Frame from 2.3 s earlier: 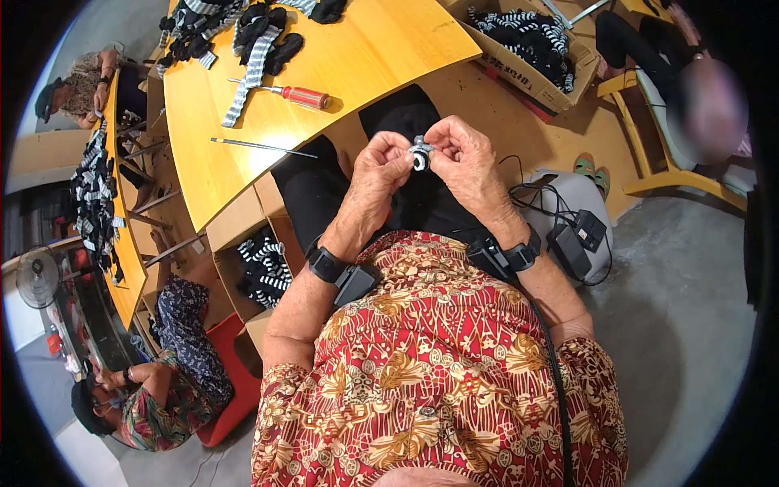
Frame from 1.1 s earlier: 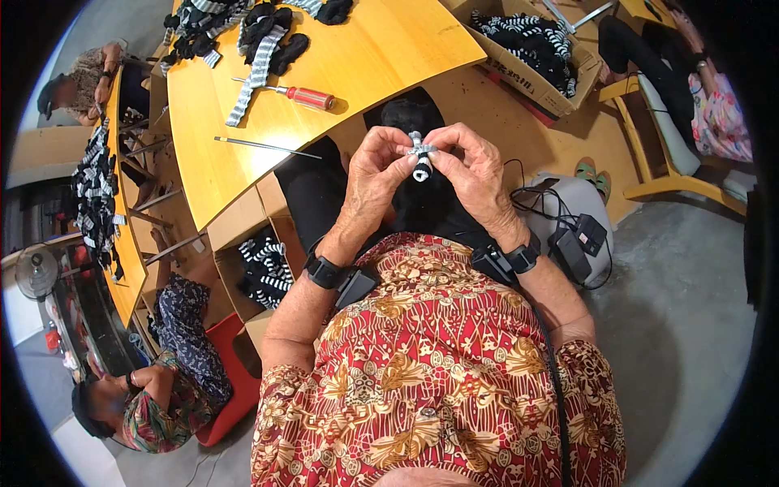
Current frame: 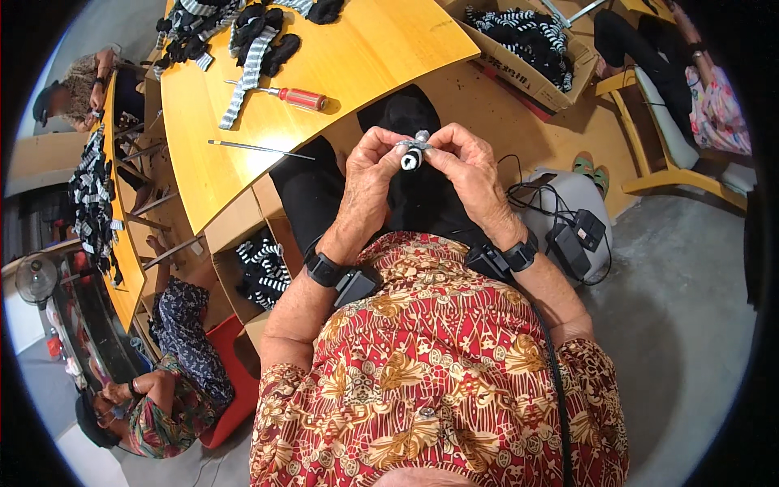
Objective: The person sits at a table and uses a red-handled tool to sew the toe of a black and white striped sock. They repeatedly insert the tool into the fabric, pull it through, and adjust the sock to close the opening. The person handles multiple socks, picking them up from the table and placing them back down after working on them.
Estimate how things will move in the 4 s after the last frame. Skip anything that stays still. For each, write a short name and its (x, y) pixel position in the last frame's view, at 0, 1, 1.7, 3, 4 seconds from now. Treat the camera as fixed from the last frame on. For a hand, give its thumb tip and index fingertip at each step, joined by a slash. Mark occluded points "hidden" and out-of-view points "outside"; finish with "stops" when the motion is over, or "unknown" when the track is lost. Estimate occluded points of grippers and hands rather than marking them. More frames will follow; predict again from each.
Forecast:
right hand: (429, 152)/(432, 152) (431, 140)/(433, 139) (431, 139)/(431, 135) (425, 142)/(424, 137) (427, 143)/(427, 144)

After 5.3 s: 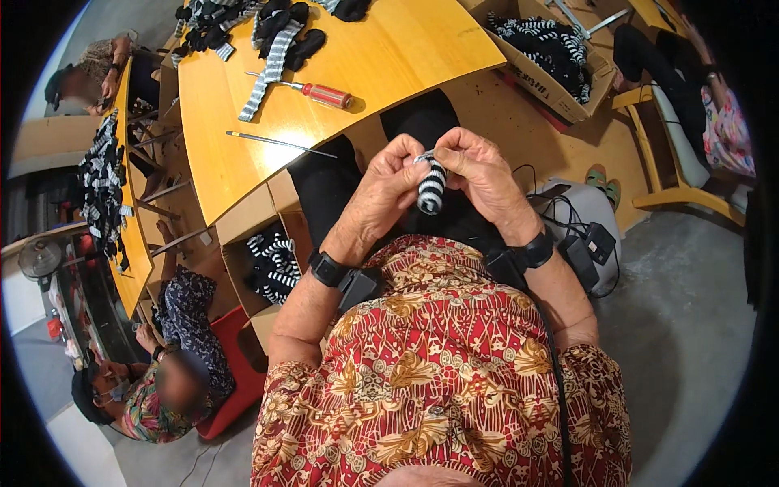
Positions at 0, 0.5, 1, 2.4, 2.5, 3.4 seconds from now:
black and white striped sock: (431, 183) (428, 179) (426, 170) (442, 129) (431, 131) (307, 150)
left hand: (428, 160)/(421, 161) (424, 154)/(416, 156) (420, 146)/(415, 145) (421, 146)/(420, 126) (422, 139)/(420, 111) (272, 132)/(285, 123)
right hand: (439, 151)/(440, 155) (436, 149)/(441, 154) (435, 136)/(443, 140) (437, 131)/(440, 127) (431, 139)/(436, 133) (323, 92)/(317, 77)

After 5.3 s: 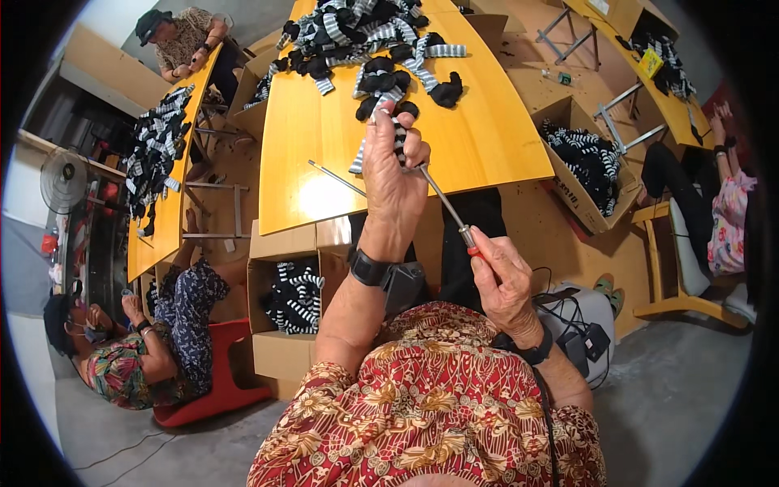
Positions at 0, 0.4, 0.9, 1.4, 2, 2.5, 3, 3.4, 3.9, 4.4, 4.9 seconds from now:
black and white striped sock: (399, 140) (405, 139) (420, 128) (416, 158) (418, 162) (415, 161) (418, 157) (402, 159) (411, 149) (420, 158) (427, 179)
red-handled screwdriver: (466, 236) (474, 244) (476, 222) (469, 224) (474, 223) (470, 232) (473, 228) (467, 228) (479, 220) (475, 222) (481, 241)
left hand: (372, 115)/(393, 105) (382, 115)/(403, 104) (434, 127)/(454, 124) (376, 118)/(409, 104) (399, 110)/(418, 100) (382, 127)/(404, 113) (417, 139)/(444, 119) (366, 123)/(396, 114) (344, 127)/(371, 121) (403, 133)/(408, 126) (393, 148)/(393, 149)
right hand: (480, 259)/(477, 228) (487, 263)/(483, 233) (484, 238)/(478, 214) (476, 239)/(477, 221) (489, 238)/(483, 221) (474, 239)/(476, 222) (474, 231)/(473, 214) (476, 238)/(474, 219) (485, 229)/(484, 208) (480, 231)/(479, 203) (483, 245)/(471, 206)

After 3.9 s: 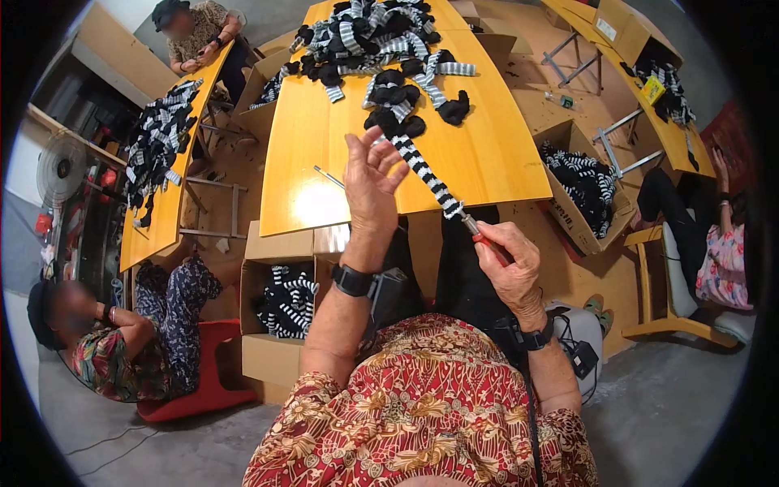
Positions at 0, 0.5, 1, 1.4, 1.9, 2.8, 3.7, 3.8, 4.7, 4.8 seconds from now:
black and white striped sock: (416, 163) (424, 172) (429, 193) (453, 190) (426, 198) (435, 216) (422, 210) stops
red-handled screwdriver: (477, 235) (474, 237) (478, 255) (468, 264) (468, 267) (487, 294) (478, 281) stops
left hand: (353, 137)/(379, 133) (409, 147)/(415, 141) (398, 161)/(398, 162) (436, 184)/(436, 192) (406, 170)/(406, 165) (393, 182)/(392, 172) (381, 180)/(386, 177) (384, 180)/(388, 178) (391, 180)/(397, 175) (393, 178)/(400, 174)
right hand: (482, 245)/(483, 224) (477, 246)/(478, 219) (480, 260)/(470, 222) (467, 260)/(467, 226) (464, 269)/(461, 230) (480, 280)/(469, 247) (479, 291)/(467, 254) (477, 289)/(466, 255) (475, 285)/(463, 251) (475, 283)/(465, 248)

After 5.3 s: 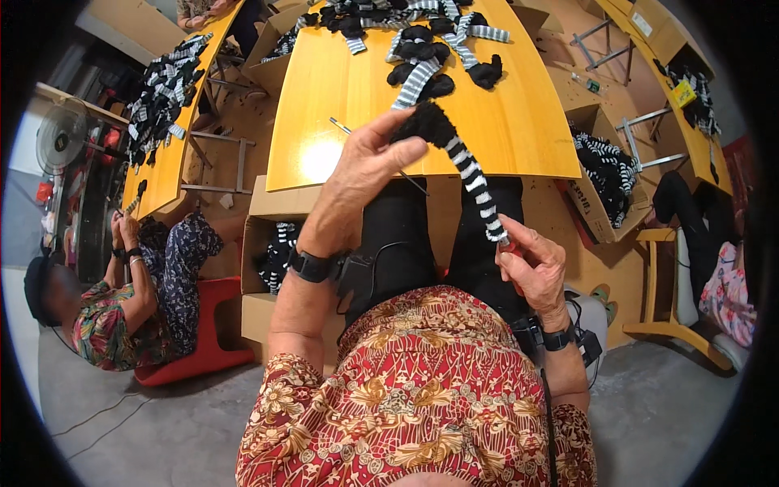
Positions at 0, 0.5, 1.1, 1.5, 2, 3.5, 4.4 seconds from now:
black and white striped sock: (465, 164) (459, 172) (454, 174) (453, 180) (443, 181) (445, 168) (444, 162)
red-handled screwdriver: (505, 248) (501, 252) (499, 256) (495, 258) (492, 256) (486, 247) (488, 244)
left hand: (425, 141)/(433, 127) (432, 146)/(436, 142) (416, 139)/(419, 127) (426, 164)/(428, 155) (420, 146)/(424, 142) (418, 137)/(420, 136) (408, 135)/(402, 121)
right hand: (504, 258)/(500, 220) (494, 265)/(493, 227) (492, 266)/(490, 229) (492, 266)/(487, 230) (488, 265)/(482, 229) (482, 258)/(481, 222) (483, 251)/(484, 214)

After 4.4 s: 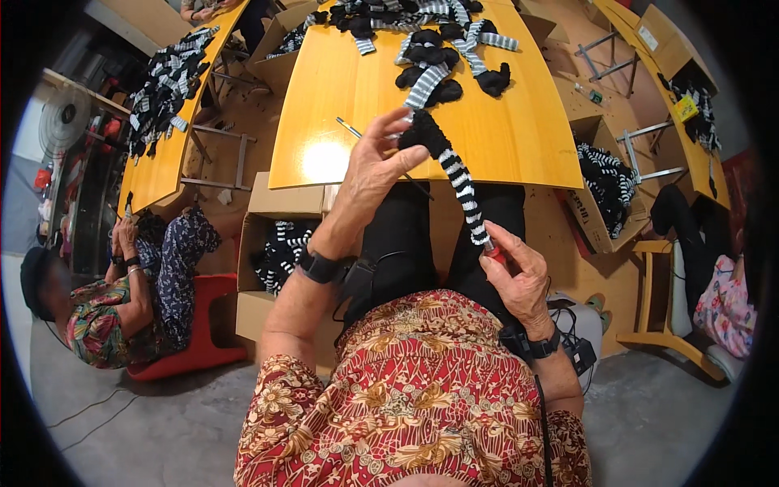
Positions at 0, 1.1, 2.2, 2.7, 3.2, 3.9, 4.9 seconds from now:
black and white striped sock: (453, 168) (434, 171) (451, 177) (428, 179) (390, 126) hidden hidden
red-handled screwdriver: (492, 251) (483, 246) (475, 257) (484, 250) (506, 223) (508, 166) (480, 123)
inside-out grey and white striped sock: (425, 85) (425, 85) (425, 85) (425, 85) (425, 85) (425, 85) (448, 80)
left hand: (419, 139)/(412, 125) (405, 138)/(405, 136) (422, 156)/(411, 151) (394, 136)/(395, 130) (345, 110)/(346, 111) (262, 201)/(254, 192) (440, 102)/(427, 94)
right hand: (487, 258)/(489, 221) (484, 250)/(481, 216) (475, 249)/(473, 209) (476, 249)/(472, 207) (509, 242)/(507, 215) (513, 178)/(510, 159) (490, 136)/(494, 121)

